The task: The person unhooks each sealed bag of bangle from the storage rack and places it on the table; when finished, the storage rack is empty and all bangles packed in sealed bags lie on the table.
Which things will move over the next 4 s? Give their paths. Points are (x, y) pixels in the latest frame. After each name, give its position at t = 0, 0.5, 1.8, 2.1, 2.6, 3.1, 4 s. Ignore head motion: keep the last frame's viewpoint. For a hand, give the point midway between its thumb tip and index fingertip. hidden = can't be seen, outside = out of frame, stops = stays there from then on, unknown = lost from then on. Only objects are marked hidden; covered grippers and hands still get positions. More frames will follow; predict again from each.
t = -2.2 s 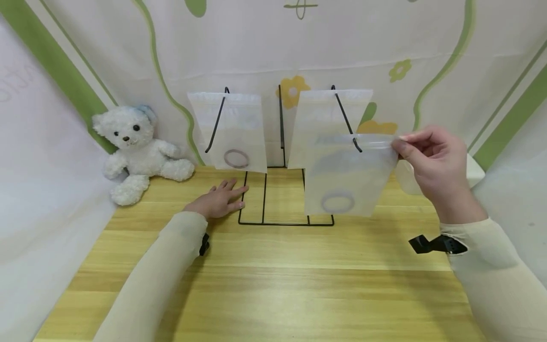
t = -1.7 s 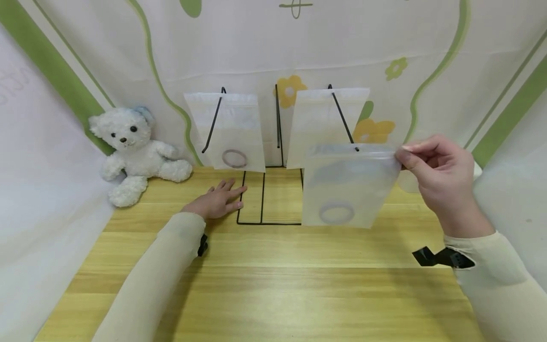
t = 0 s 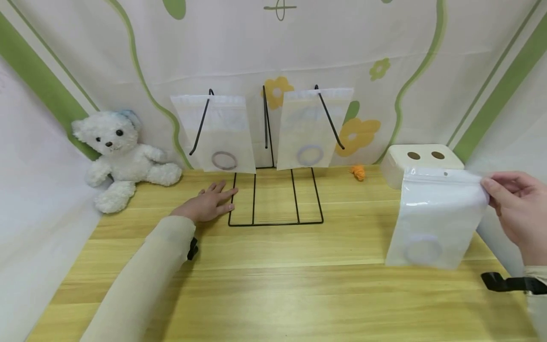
sealed bag with lavender bangle: (437, 219) (436, 235) (417, 244) stops
right hand: (489, 179) (464, 189) (453, 187) (439, 167) (402, 139) (371, 115) (353, 101)

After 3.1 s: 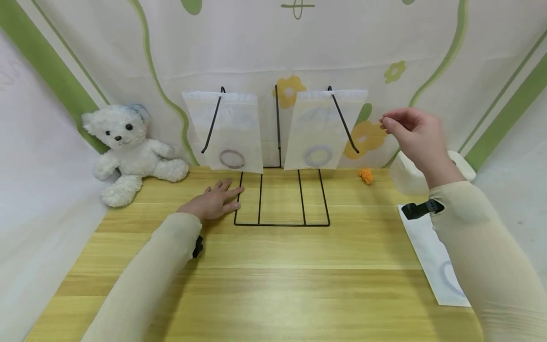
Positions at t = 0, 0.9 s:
right hand: (384, 119) (366, 104)

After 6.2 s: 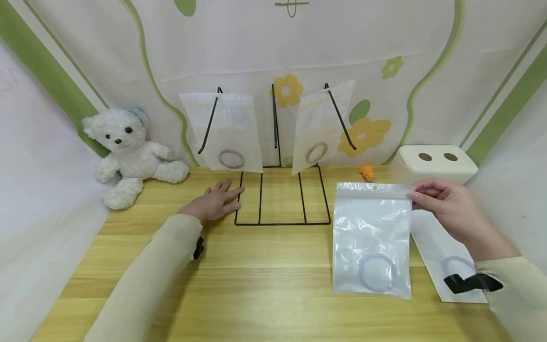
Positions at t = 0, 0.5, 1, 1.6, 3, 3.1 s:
sealed bag with lavender bangle: (373, 239) (379, 247) stops
right hand: (413, 196) (401, 201) (395, 205) (392, 205) (366, 112) (364, 104)

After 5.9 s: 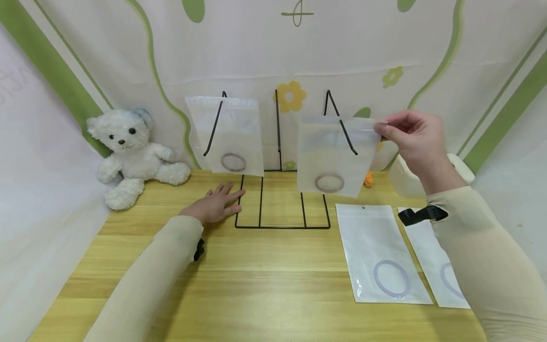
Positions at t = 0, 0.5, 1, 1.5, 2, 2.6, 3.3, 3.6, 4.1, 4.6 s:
sealed bag with brownish bangle: (336, 156) (339, 166) (345, 181) (347, 190) (331, 215) (308, 241) (307, 253) stops
right hand: (380, 125) (388, 139) (399, 153) (408, 163) (385, 191) (346, 200) (330, 207) (329, 207) (330, 208) (328, 203)

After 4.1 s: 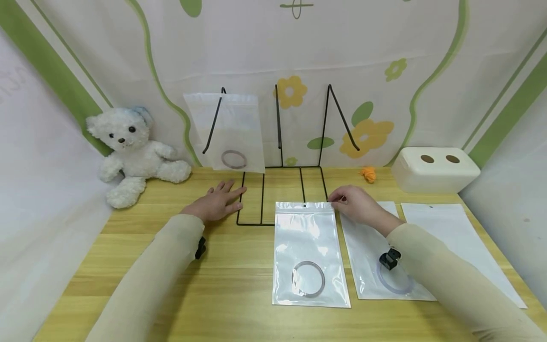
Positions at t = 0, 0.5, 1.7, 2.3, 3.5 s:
left hand: (245, 197) (244, 196) (242, 196) (222, 170) (196, 110)
right hand: (332, 204) (330, 200) (323, 181) (322, 182) unknown

